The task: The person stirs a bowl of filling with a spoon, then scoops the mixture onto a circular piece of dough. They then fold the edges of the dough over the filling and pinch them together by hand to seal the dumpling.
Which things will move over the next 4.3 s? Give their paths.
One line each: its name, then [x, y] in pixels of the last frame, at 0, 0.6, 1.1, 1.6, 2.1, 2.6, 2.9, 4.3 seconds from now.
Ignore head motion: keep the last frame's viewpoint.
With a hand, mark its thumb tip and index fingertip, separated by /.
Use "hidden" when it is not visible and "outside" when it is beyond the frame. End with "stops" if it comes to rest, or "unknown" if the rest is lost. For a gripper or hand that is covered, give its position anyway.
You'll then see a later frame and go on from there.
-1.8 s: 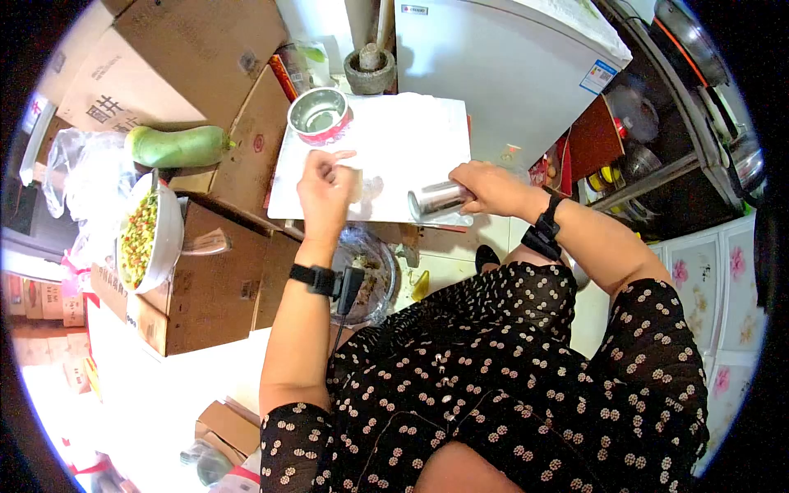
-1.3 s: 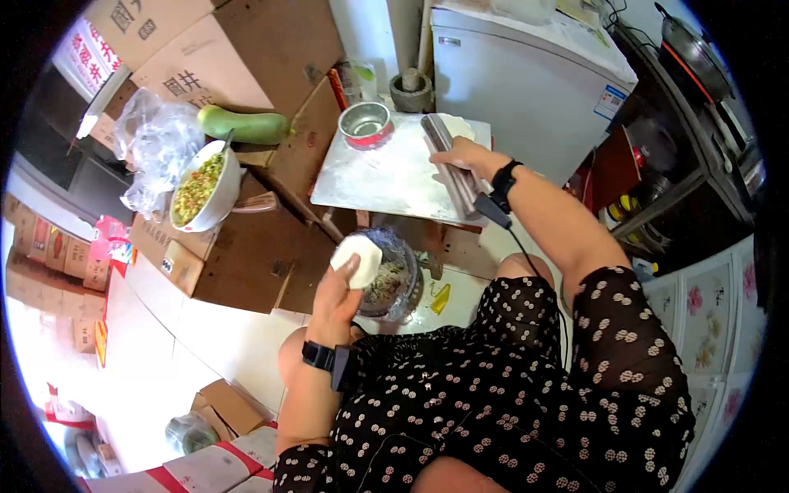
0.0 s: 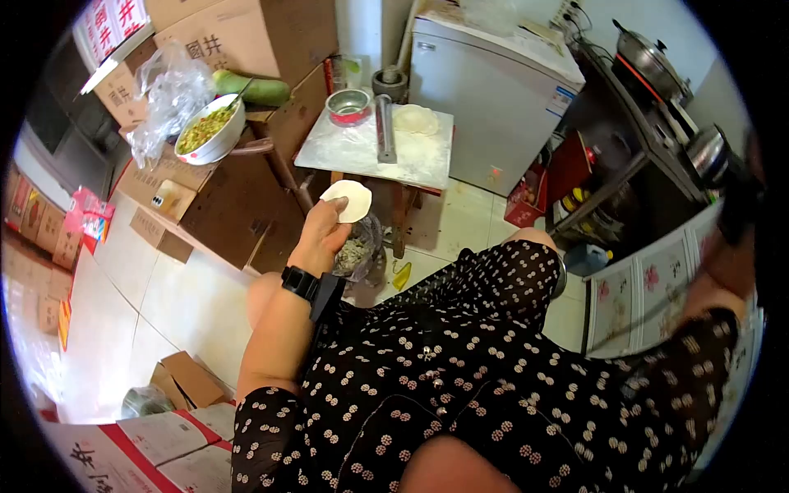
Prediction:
round dough wrapper: [346, 201] [391, 152] [419, 123] stops
left hand: [345, 199]/[350, 188] [398, 140]/[401, 133] [380, 135]/[379, 135] [416, 133]/[420, 133] [393, 135]/[400, 132] [373, 136]/[378, 134] [360, 132]/[367, 128] unknown

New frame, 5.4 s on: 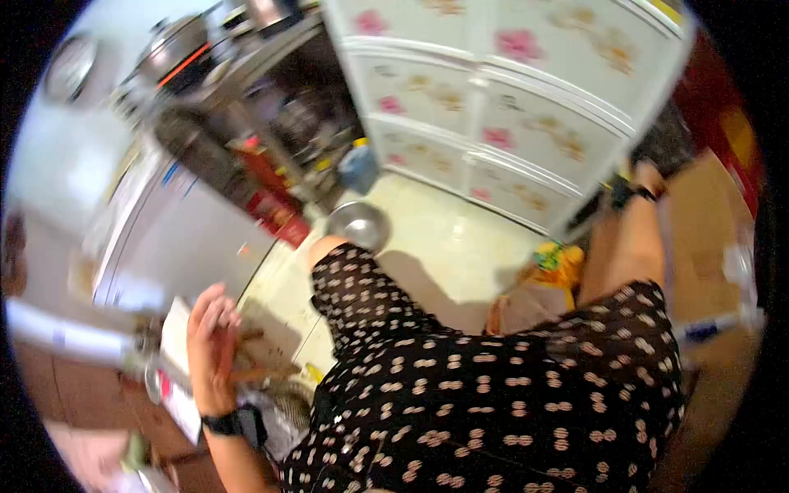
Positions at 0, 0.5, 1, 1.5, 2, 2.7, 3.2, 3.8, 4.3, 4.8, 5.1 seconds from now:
steel rolling pin: [168, 371] [168, 371] [168, 371] [168, 371] [168, 371] [163, 378] [156, 383] [162, 381] stops
white bowl of vegetable filling: [154, 481] [154, 481] [154, 481] [154, 481] [145, 492] [193, 355] [189, 360] [182, 365] stops
metal spoon: [134, 469] [134, 469] [134, 469] [134, 469] [145, 418] [180, 334] [183, 334] [157, 354] [173, 342] [146, 360] [171, 339]
left hand: [214, 306]/[219, 289] [200, 334]/[204, 323] [181, 407]/[183, 398] [175, 439]/[170, 434] [171, 435]/[169, 430] [187, 386]/[166, 386] [178, 401]/[165, 397] [185, 392]/[177, 390] [183, 387]/[176, 381] [185, 371]/[161, 378] [196, 368]/[162, 377]
right hand: [642, 169]/[644, 170] [574, 138]/[574, 136] [82, 181]/[71, 185] [137, 470]/[147, 469] [137, 473]/[142, 474] [186, 337]/[192, 335] [182, 341]/[189, 326] [152, 349]/[155, 344] [165, 334]/[174, 340] [150, 354]/[152, 351] [167, 333]/[174, 336]

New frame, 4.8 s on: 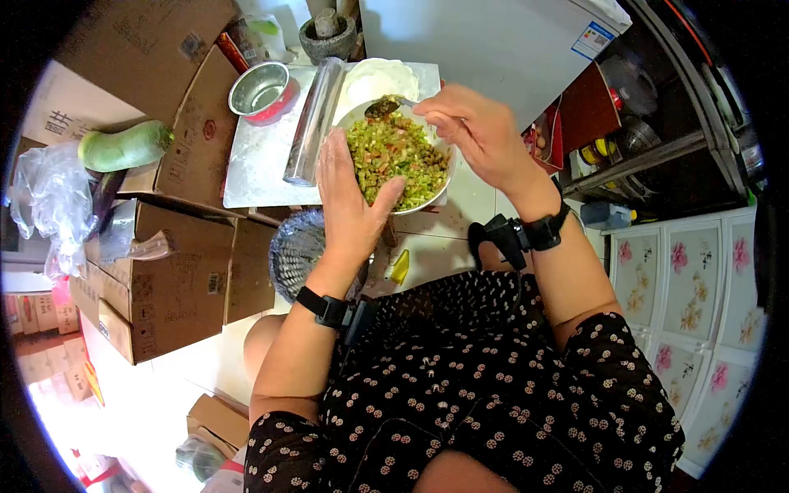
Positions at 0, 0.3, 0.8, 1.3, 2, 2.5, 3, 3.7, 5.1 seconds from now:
metal spoon: [397, 105] [438, 126] [443, 140] [437, 130] [439, 122] [411, 125] [434, 126] [434, 138] [403, 191]
left hand: [398, 181]/[337, 130] [410, 193]/[340, 131] [411, 194]/[342, 129] unknown
right hand: [432, 118]/[425, 112] [449, 116]/[441, 126] [442, 120]/[450, 124] [434, 118]/[436, 119] [443, 99]/[440, 115] [413, 130]/[415, 126] [438, 118]/[442, 116] [433, 121]/[444, 122] [413, 197]/[417, 190]

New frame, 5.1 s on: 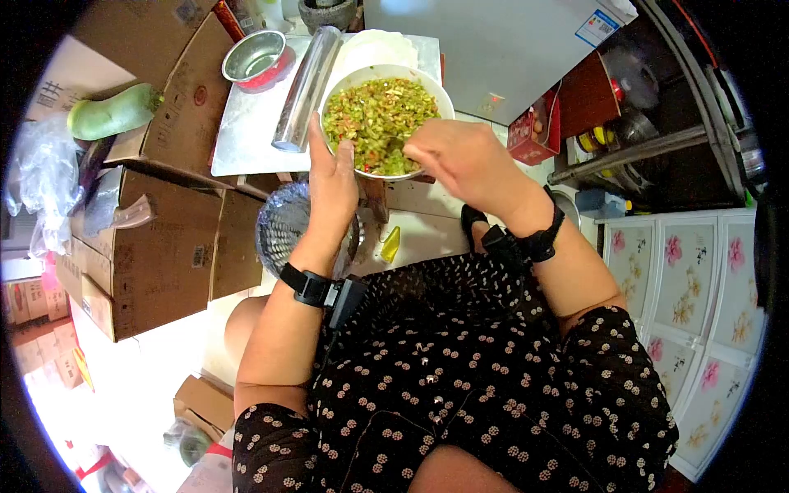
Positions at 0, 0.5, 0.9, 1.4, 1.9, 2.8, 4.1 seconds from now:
white bowl of vegetable filling: [386, 122] [387, 122] [386, 100] stops
metal spoon: [402, 149] [412, 63] [410, 41] [440, 75] [380, 38] [436, 74] [406, 42]
left hand: [346, 144]/[317, 114] [352, 151]/[352, 129] [320, 95]/[311, 76] [381, 99]/[339, 65] [391, 102]/[337, 66] stops
right hand: [412, 155]/[416, 150] [470, 61]/[451, 62] [453, 63]/[443, 56] [452, 56]/[442, 73] [413, 51]/[408, 49] [442, 49]/[439, 67] [427, 32]/[430, 39]

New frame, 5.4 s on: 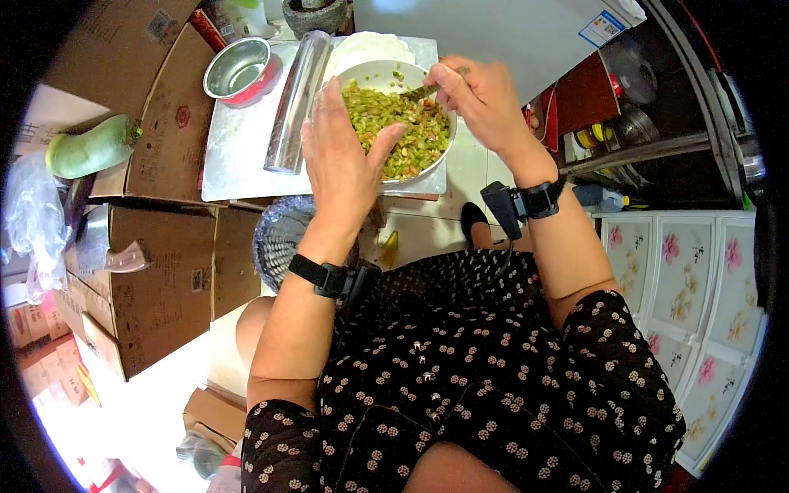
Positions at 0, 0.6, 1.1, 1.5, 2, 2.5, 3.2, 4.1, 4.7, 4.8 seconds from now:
white bowl of vegetable filling: [392, 124] [392, 124] [387, 125] [394, 130] [398, 127] [400, 133] [398, 138] [406, 141] stops
metal spoon: [425, 91] [444, 100] [424, 77] [444, 89] [454, 75] [439, 75] [455, 107] [407, 100] [401, 76] [413, 81]
left hand: [398, 129]/[333, 85] [389, 124]/[336, 81] [350, 139]/[300, 107] [420, 172]/[349, 103] [374, 147]/[320, 110] [345, 160]/[349, 133] [343, 116]/[328, 90] [381, 128]/[341, 90] [385, 127]/[346, 91] [383, 123]/[350, 84]
right hand: [435, 69]/[429, 81] [447, 69]/[446, 87] [447, 77]/[447, 73] [476, 81]/[470, 79] [488, 64]/[475, 64] [477, 78]/[459, 72] [471, 91]/[459, 102] [426, 108]/[416, 99] [444, 90]/[430, 82] [454, 88]/[445, 84]

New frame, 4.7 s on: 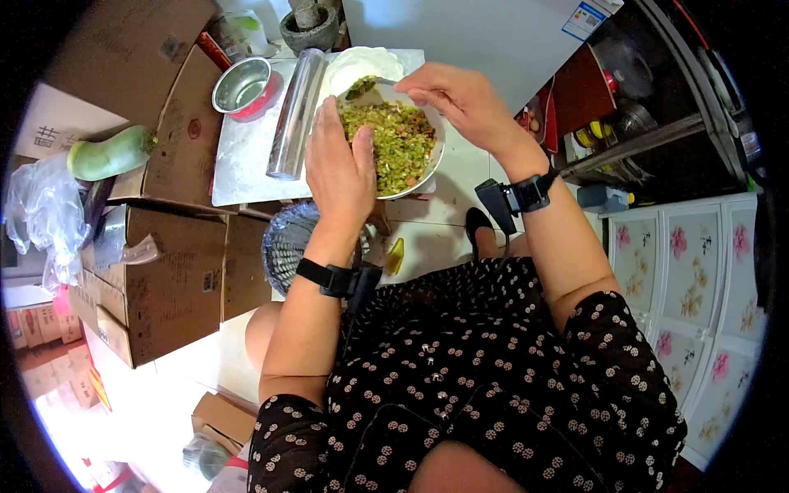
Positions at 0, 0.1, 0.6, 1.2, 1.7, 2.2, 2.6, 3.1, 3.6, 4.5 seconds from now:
metal spoon: [375, 83] [388, 87] [410, 85] [407, 98] [392, 71] [399, 88] [385, 79] [424, 105] [396, 94] [351, 86]
left hand: [367, 130]/[332, 100] [364, 126]/[334, 94] [370, 120]/[360, 103] [322, 96]/[335, 79] [317, 97]/[321, 76] [352, 101]/[342, 77] [328, 105]/[325, 84] [398, 163]/[345, 96] [389, 157]/[323, 97] [384, 154]/[307, 97]
right hand: [413, 91]/[402, 85] [425, 89]/[419, 87] [448, 87]/[437, 85] [433, 96]/[426, 95] [424, 80]/[416, 75] [418, 87]/[415, 78] [408, 88]/[406, 81] [425, 79]/[422, 98] [411, 88]/[411, 89] [392, 101]/[384, 93]

